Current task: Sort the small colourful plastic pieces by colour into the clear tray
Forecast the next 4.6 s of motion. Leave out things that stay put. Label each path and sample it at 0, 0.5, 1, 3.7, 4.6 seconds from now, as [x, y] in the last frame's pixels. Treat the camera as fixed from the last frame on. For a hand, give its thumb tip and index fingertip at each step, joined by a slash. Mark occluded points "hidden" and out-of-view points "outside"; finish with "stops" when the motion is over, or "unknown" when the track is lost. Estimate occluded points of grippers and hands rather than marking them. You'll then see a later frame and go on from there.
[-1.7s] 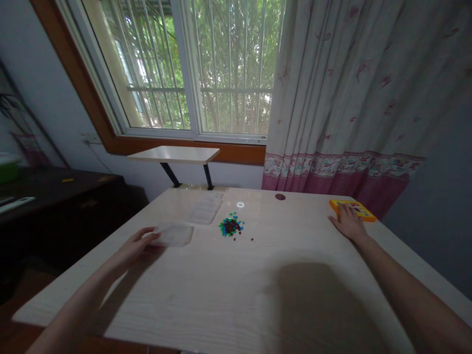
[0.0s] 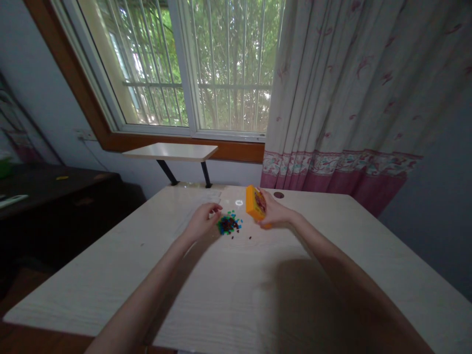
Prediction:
orange hinged box with yellow label: [255, 203] [236, 209] [233, 207] [163, 263] [168, 257]
left hand: [219, 213]/[222, 211] [237, 230]/[239, 207] [229, 224]/[231, 210] [140, 256]/[141, 254] [183, 269]/[187, 248]
right hand: [259, 224]/[258, 186] [232, 232]/[244, 190] [238, 228]/[244, 189] [218, 237]/[226, 206] [216, 232]/[216, 226]

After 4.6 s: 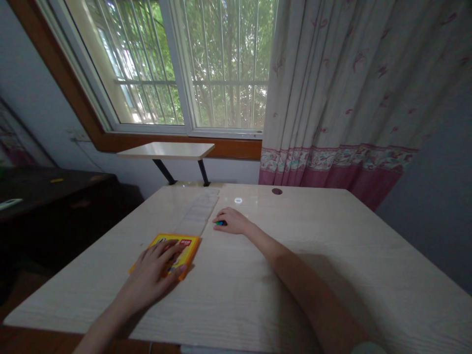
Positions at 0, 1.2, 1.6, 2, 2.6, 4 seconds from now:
pile of small colourful plastic pieces: [221, 222] [230, 221] stops
left hand: [182, 266]/[186, 246] [278, 244]/[275, 230] [283, 242]/[275, 224] unknown
right hand: [215, 229]/[214, 223] [294, 240]/[288, 223] [300, 245]/[299, 224] [299, 247]/[298, 226] unknown

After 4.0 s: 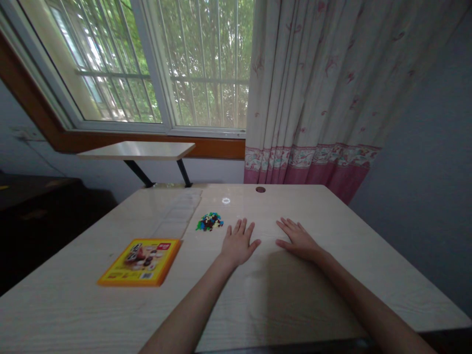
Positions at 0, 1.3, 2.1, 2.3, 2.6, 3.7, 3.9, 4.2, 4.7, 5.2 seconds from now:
pile of small colourful plastic pieces: [210, 222] [210, 222] [210, 222] [210, 222] [210, 222] [216, 220] [216, 220] [219, 221] [226, 224] [237, 234]

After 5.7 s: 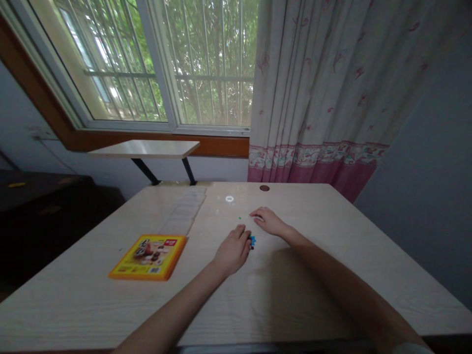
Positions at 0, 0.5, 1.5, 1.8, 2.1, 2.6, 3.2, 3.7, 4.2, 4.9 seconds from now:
pile of small colourful plastic pieces: [251, 242] [262, 248] [252, 252] [252, 251] [257, 250] [264, 255] [257, 253] [261, 255] stops
left hand: [249, 242]/[252, 233] [265, 252]/[266, 239] [241, 241]/[245, 240] [242, 258]/[244, 236] [260, 265]/[257, 231] [272, 265]/[273, 246] [262, 270]/[255, 234] [266, 279]/[264, 234] [267, 272]/[267, 236] [267, 271]/[267, 237]
right hand: [255, 219]/[250, 217] [262, 223]/[256, 221] [255, 235]/[247, 237] [262, 240]/[253, 234] [274, 241]/[267, 237] [282, 236]/[277, 236] [277, 241]/[271, 240] [273, 248]/[267, 246] [278, 264]/[270, 249] [274, 259]/[268, 247]

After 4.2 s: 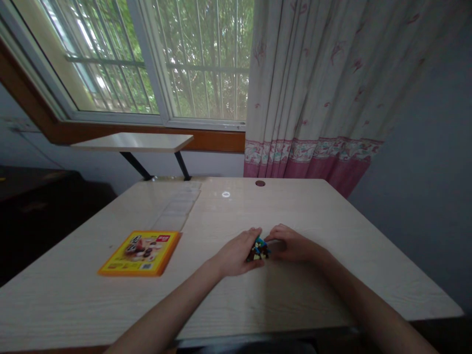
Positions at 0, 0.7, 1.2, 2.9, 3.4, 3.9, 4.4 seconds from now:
orange hinged box with yellow label: [142, 252] [142, 252] [142, 252] hidden [222, 214] [217, 216] [218, 208]
left hand: [262, 266]/[262, 231] [262, 265]/[261, 231] [240, 234]/[242, 227] unknown
right hand: [272, 258]/[265, 244] [268, 253]/[263, 242] [273, 238]/[268, 237] [243, 237]/[240, 198] [238, 230]/[233, 204] [232, 209]/[231, 205] [231, 196]/[234, 196]

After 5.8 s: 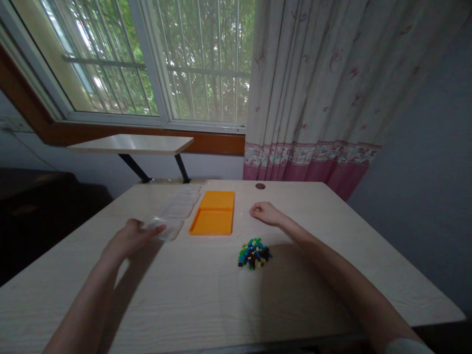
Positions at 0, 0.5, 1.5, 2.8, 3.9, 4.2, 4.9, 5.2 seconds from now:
small clear plastic hinged box: [197, 217] [229, 207] [233, 216] [235, 221] [247, 217] stops
right hand: [253, 213]/[251, 214] [241, 227]/[241, 197] [240, 227]/[237, 216] [253, 208]/[245, 201] [261, 229]/[263, 200] [257, 236]/[259, 204] stops

